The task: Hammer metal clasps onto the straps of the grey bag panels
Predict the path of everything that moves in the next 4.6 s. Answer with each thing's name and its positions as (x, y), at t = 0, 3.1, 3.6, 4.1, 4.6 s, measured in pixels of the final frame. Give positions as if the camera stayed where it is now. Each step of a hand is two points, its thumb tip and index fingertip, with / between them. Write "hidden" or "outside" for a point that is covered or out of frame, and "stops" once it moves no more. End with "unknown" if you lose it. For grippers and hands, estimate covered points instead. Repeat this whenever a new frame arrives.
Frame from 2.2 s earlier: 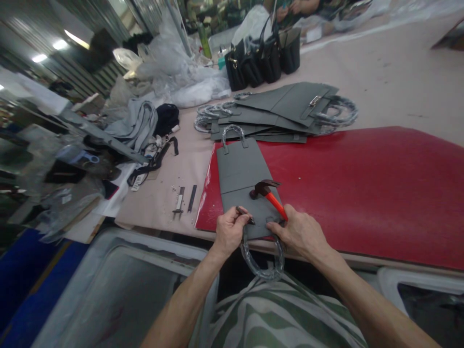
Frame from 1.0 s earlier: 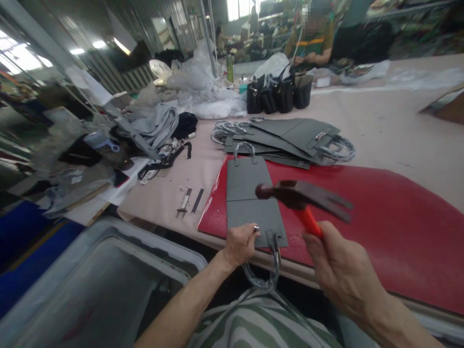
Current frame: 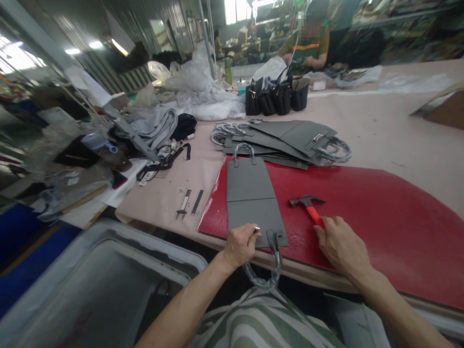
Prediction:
grey bag panel with handles: (291, 133) (291, 133) (291, 133) (291, 135) (263, 177)
thin metal punch: (257, 231) (205, 205) stops
left hand: (256, 233)/(259, 235) (237, 203)/(238, 198) (267, 213)/(269, 200) (272, 211)/(272, 197) (233, 204)/(235, 199)
right hand: (315, 224)/(317, 226) (323, 217)/(317, 209) (351, 163)/(342, 153) (339, 151)/(333, 156) (281, 245)/(274, 244)

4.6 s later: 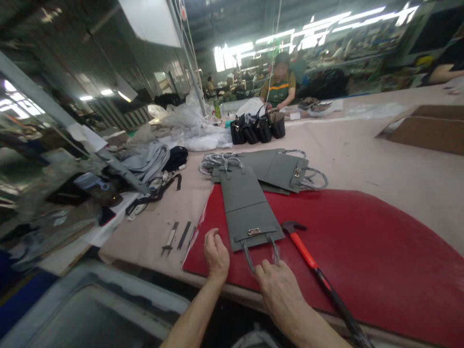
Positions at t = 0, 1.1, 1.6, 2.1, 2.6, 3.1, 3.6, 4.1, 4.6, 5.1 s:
grey bag panel with handles: (245, 205) (241, 222) stops
two-pronged metal punch: (170, 239) (170, 239) (170, 233) (167, 234) (212, 244) (211, 245) (208, 244) (201, 243) (199, 247) (201, 248)
left hand: (216, 235)/(219, 229) (187, 240)/(190, 235) (168, 238)/(165, 241) (175, 240)/(169, 242) (221, 251)/(221, 245) (222, 252)/(221, 248) (221, 250)/(220, 247) (214, 247)/(214, 246) (211, 253)/(214, 251) (213, 256)/(216, 254)
right hand: (264, 280)/(257, 280) (265, 269)/(268, 261) (247, 269)/(249, 252) (247, 272)/(248, 254) (268, 280)/(273, 268) (269, 296)/(264, 291) unknown

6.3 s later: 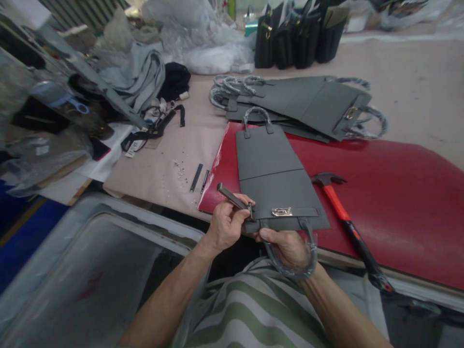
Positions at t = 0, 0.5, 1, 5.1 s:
two-pronged metal punch: (235, 199) (246, 191) (257, 205) (256, 212)
left hand: (248, 209)/(249, 206) (250, 202)/(254, 199) (257, 214)/(262, 208) (281, 216)/(285, 207)
right hand: (261, 232)/(262, 234) (262, 218)/(258, 223) (277, 250)/(273, 248) (305, 218)/(313, 211)

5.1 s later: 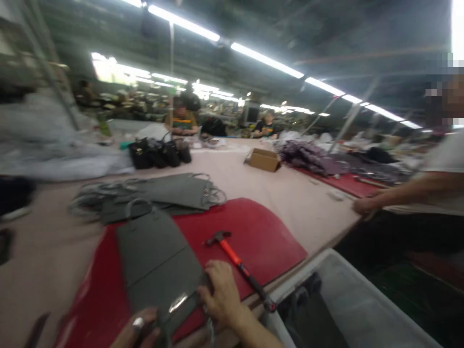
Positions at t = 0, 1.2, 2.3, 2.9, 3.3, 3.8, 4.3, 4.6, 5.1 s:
two-pronged metal punch: (139, 325) (97, 325) (158, 282) (161, 281) (163, 284) (163, 277) (168, 275) (170, 277) (186, 283)
left hand: (170, 305)/(172, 291) (126, 316)/(126, 313) (177, 284)/(179, 281) (180, 285)/(182, 281) (180, 286)/(182, 282) (180, 281)/(181, 278) (182, 283)/(185, 278) (183, 285)/(186, 280) (190, 289)/(192, 284)
right hand: (196, 286)/(200, 274) (190, 297)/(193, 294) (187, 298)/(188, 299) (187, 300)/(188, 301) (190, 301)/(190, 302) (192, 306)/(194, 307) (195, 302)/(195, 304) (192, 301)/(192, 303) (214, 294)/(211, 297)

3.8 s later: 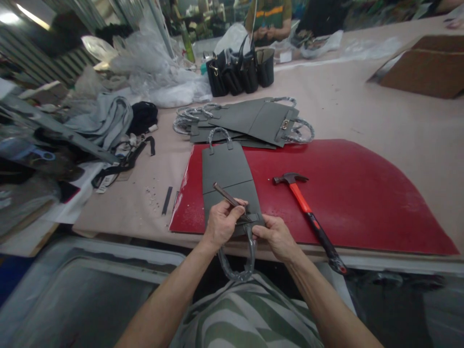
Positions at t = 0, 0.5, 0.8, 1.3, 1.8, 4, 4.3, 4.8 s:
claw hammer with orange and black handle: (308, 212) (308, 212) (308, 212) (308, 212) (306, 217) (321, 216) stops
two-pronged metal punch: (229, 197) (232, 192) (233, 195) (252, 212) (246, 218) (180, 199) (167, 199) (155, 198)
left hand: (244, 206)/(245, 205) (245, 208)/(249, 205) (246, 210)/(249, 207) (252, 215)/(254, 213) (252, 216)/(256, 215) (203, 192)/(206, 197) unknown
right hand: (252, 229)/(253, 230) (254, 227)/(254, 228) (252, 226)/(252, 227) (274, 230)/(269, 230) (302, 222)/(303, 223) (251, 234)/(258, 221) (262, 233)/(267, 219) (258, 237)/(266, 234)

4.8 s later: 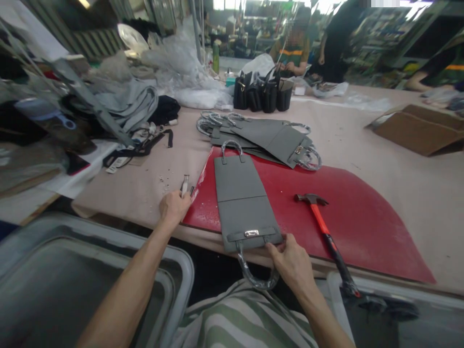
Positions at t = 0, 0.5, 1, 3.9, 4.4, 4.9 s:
left hand: (187, 193)/(185, 200) (239, 238)/(238, 238) (232, 242)/(236, 245) unknown
right hand: (270, 243)/(278, 241) (271, 237)/(262, 233) (269, 241)/(270, 245) unknown

